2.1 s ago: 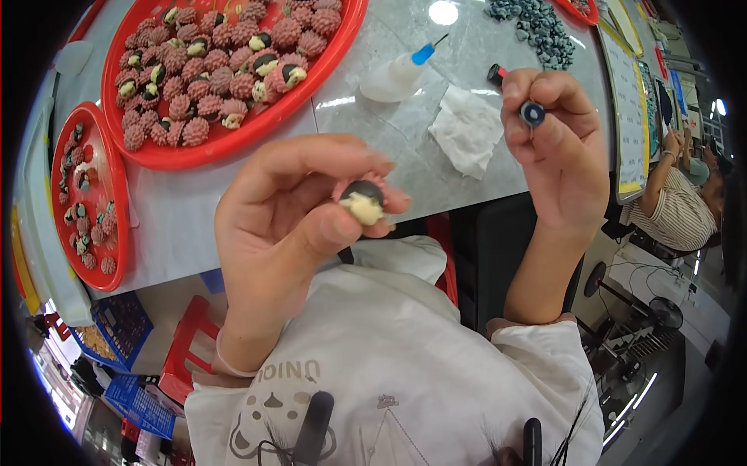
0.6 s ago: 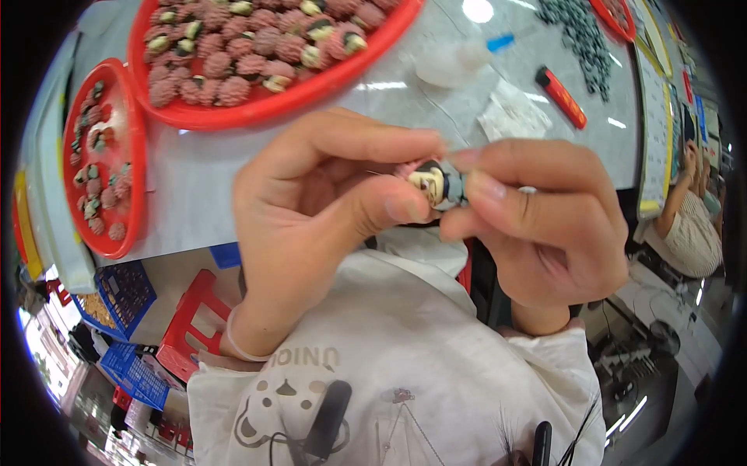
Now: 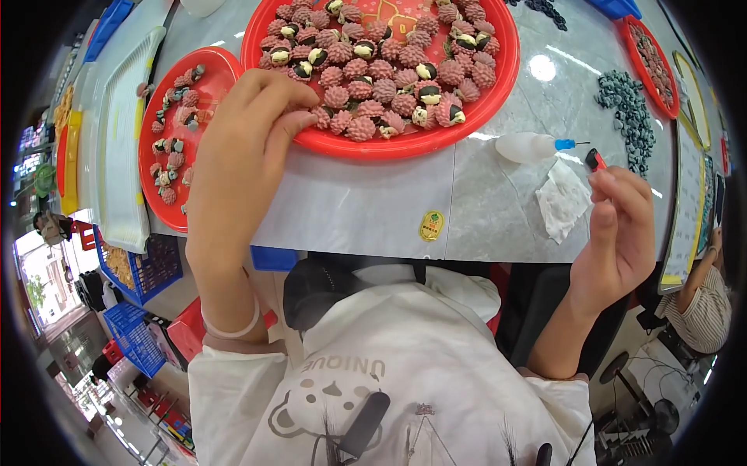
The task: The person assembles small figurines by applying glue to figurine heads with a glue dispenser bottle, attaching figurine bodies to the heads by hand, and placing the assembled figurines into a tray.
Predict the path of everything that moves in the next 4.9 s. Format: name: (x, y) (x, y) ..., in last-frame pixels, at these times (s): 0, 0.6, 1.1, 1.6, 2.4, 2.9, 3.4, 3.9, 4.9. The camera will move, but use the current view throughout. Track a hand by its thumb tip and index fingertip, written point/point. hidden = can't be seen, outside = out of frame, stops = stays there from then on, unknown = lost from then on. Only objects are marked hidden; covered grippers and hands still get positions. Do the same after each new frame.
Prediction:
glue bottle with blue nozzle: (528, 147) (575, 176) (602, 229) (604, 279) (573, 150) (533, 130) stops
pink-haired figurine head: hidden (423, 179) (469, 224) (473, 231) (482, 242) (505, 233) (471, 237) (482, 235) (492, 244)
left hand: (293, 107)/(300, 90) (421, 200)/(428, 146) (481, 246)/(469, 180) (485, 262)/(469, 186) (493, 282)/(471, 191) (514, 271)/(484, 192) (469, 263)/(453, 190) (487, 254)/(472, 191) (489, 261)/(486, 208)
right hand: (600, 208)/(604, 177) (576, 198)/(568, 143) (646, 258)/(628, 182) (609, 347)/(651, 240) (583, 169)/(609, 141) (488, 274)/(501, 233) (632, 171)/(639, 156) (626, 130)/(621, 114) (554, 189)/(561, 176)

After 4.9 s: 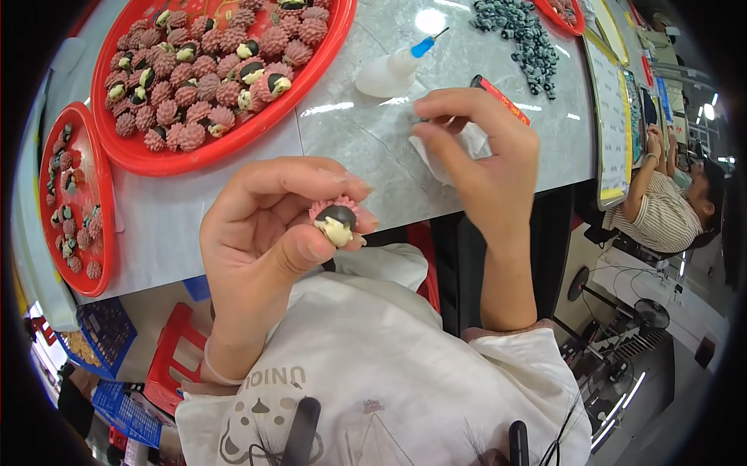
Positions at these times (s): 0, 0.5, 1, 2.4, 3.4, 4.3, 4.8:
pink-haired figurine head: (335, 221) (319, 218) (323, 214) (302, 207) stops
gray-blue figurine body: (423, 121) (415, 103) stops
left hand: (323, 247)/(325, 177) (305, 245)/(310, 177) (320, 236)/(320, 178) (288, 224)/(295, 170) (291, 225)/(296, 173) (294, 219)/(297, 170) (299, 223)/(299, 169)
right hand: (433, 128)/(437, 112) (534, 58)/(532, 46) (523, 61)/(528, 54) (448, 90)/(447, 82) (448, 81)/(442, 69) (443, 104)/(426, 91) (442, 107)/(426, 93)

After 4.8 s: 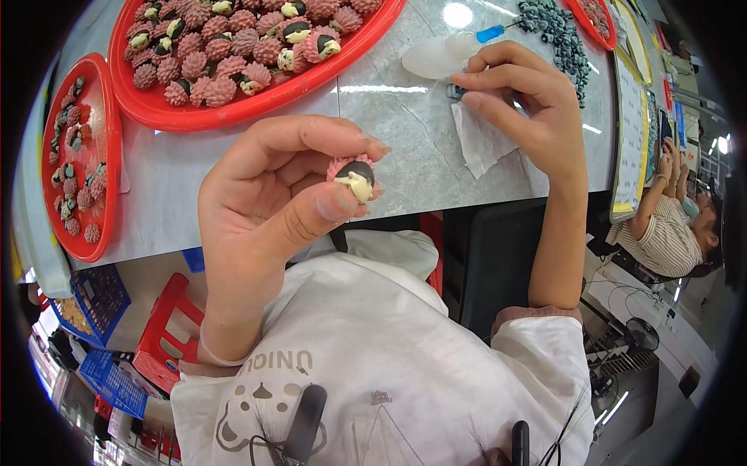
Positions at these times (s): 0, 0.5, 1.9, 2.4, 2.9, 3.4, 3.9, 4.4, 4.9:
glue bottle with blue nozzle: (440, 56) (440, 56) (440, 56) (440, 56) (440, 56) (440, 56) (440, 56) (440, 56) (485, 74)
pink-haired figurine head: (353, 178) (353, 179) (366, 215) (375, 219) (340, 222) hidden hidden hidden hidden
gray-blue figurine body: (456, 92) (456, 94) (463, 208) (414, 221) (155, 125) (68, 101) hidden hidden hidden
left hand: (347, 193)/(344, 138) (346, 198)/(342, 139) (363, 250)/(348, 139) (375, 288)/(350, 175) (345, 285)/(324, 166) (36, 162)/(41, 138) unknown
right hand: (480, 99)/(468, 82) (480, 98)/(469, 82) (472, 232)/(473, 160) (390, 255)/(437, 221) (361, 243)/(370, 201) (417, 185)/(435, 151) (496, 154)/(496, 139) (551, 148)/(549, 130) (482, 82)/(478, 35)

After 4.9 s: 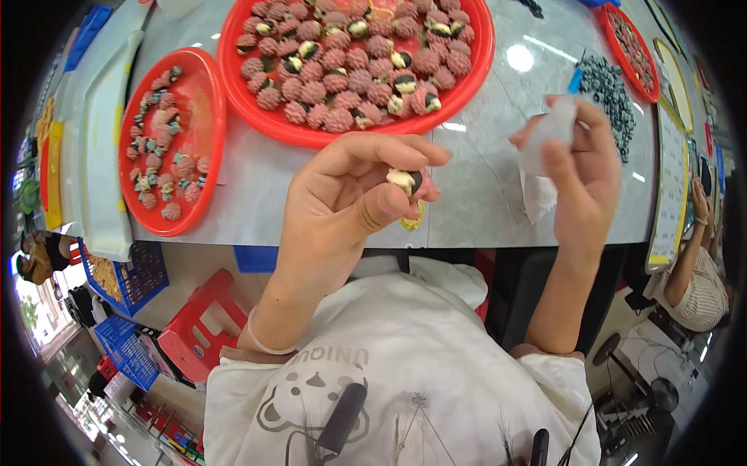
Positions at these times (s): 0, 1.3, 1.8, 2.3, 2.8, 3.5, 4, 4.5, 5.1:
glue bottle with blue nozzle: (549, 136) (603, 245) (498, 108) (498, 108) (498, 108) (498, 108) (498, 108) (498, 108) (601, 197)
pink-haired figurine head: (406, 183) (453, 213) (448, 220) (455, 221) (479, 226) (475, 235) (425, 222) hidden hidden
gray-blue figurine body: hidden hidden hidden (608, 109) (577, 196) (501, 236) (434, 231) hidden hidden
pink-haired figurine head: (426, 99) (426, 99) (426, 99) (426, 99) (426, 99) (426, 99) (426, 99) (426, 136) (423, 202)
left hand: (416, 202)/(411, 156) (458, 225)/(454, 177) (442, 236)/(439, 196) (452, 235)/(453, 195) (489, 237)/(475, 186) (480, 274)/(457, 204) (445, 261)/(429, 185) (419, 131)/(443, 99) (428, 221)/(417, 175)
right hand: (546, 145)/(545, 102) (625, 305)/(636, 205) (538, 128)/(546, 98) (610, 120)/(611, 102) (596, 215)/(578, 173) (491, 274)/(524, 235) (454, 271)/(472, 231) (550, 138)/(567, 103) (608, 236)/(598, 153)

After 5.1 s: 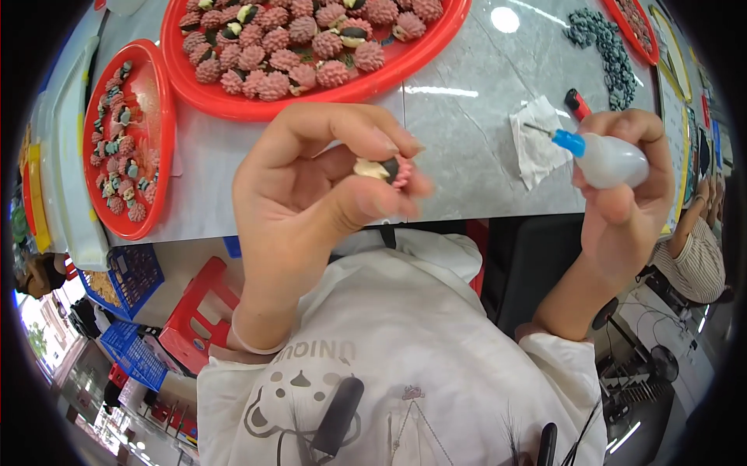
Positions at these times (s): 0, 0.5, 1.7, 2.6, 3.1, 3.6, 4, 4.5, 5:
glue bottle with blue nozzle: (609, 160) (586, 166) (481, 64) (481, 64) (481, 64) (481, 64) (481, 64) (506, 66) (570, 108)
pink-haired figurine head: (384, 171) (418, 188) (411, 186) (424, 201) (441, 215) (375, 189) hidden hidden hidden
gray-blue figurine body: hidden hidden hidden (558, 173) (478, 217) (388, 202) hidden hidden hidden
left hand: (384, 197)/(376, 138) (427, 212)/(413, 139) (411, 217)/(397, 160) (430, 223)/(421, 147) (451, 252)/(428, 172) (362, 215)/(365, 127) (210, 40)/outside (267, 30)/(253, 18) (264, 37)/(256, 14)
right hand: (623, 208)/(601, 107) (643, 250)/(618, 135) (552, 81)/(559, 49) (576, 204)/(570, 158) (471, 254)/(505, 218) (448, 261)/(471, 204) (574, 101)/(590, 66) (498, 81)/(497, 42) (564, 110)/(563, 71)

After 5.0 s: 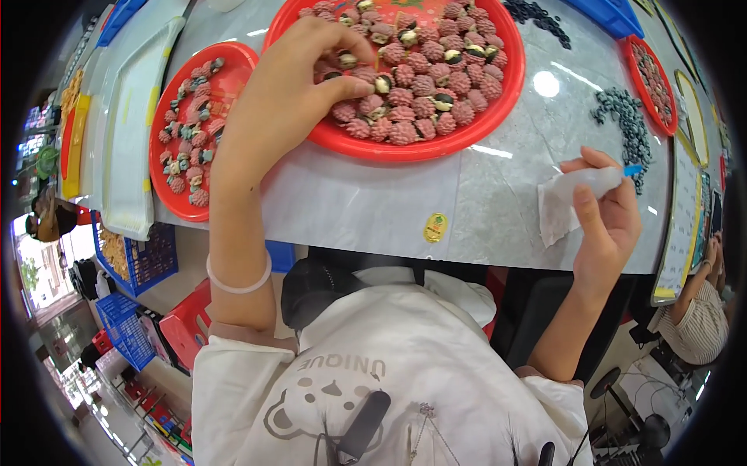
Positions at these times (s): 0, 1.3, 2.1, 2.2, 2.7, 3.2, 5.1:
glue bottle with blue nozzle: (587, 183) (592, 262) (560, 140) (544, 138) (547, 139) (547, 139) (533, 140)
pink-haired figurine head: (345, 59) (475, 230) (475, 228) (467, 229) (472, 227) (502, 238) hidden
gray-blue figurine body: hidden hidden hidden hidden (615, 144) (550, 245) hidden
left hand: (363, 82)/(359, 60) (475, 243)/(477, 198) (466, 238)/(466, 205) (461, 238)/(458, 205) (465, 238)/(470, 205) (505, 247)/(491, 200) (371, 109)/(380, 74)
right hand: (582, 185)/(586, 151) (621, 320)/(626, 221) (547, 160)/(560, 122) (541, 161)/(546, 127) (617, 157)/(615, 133) (560, 256)/(578, 207) (537, 160)/(545, 130)

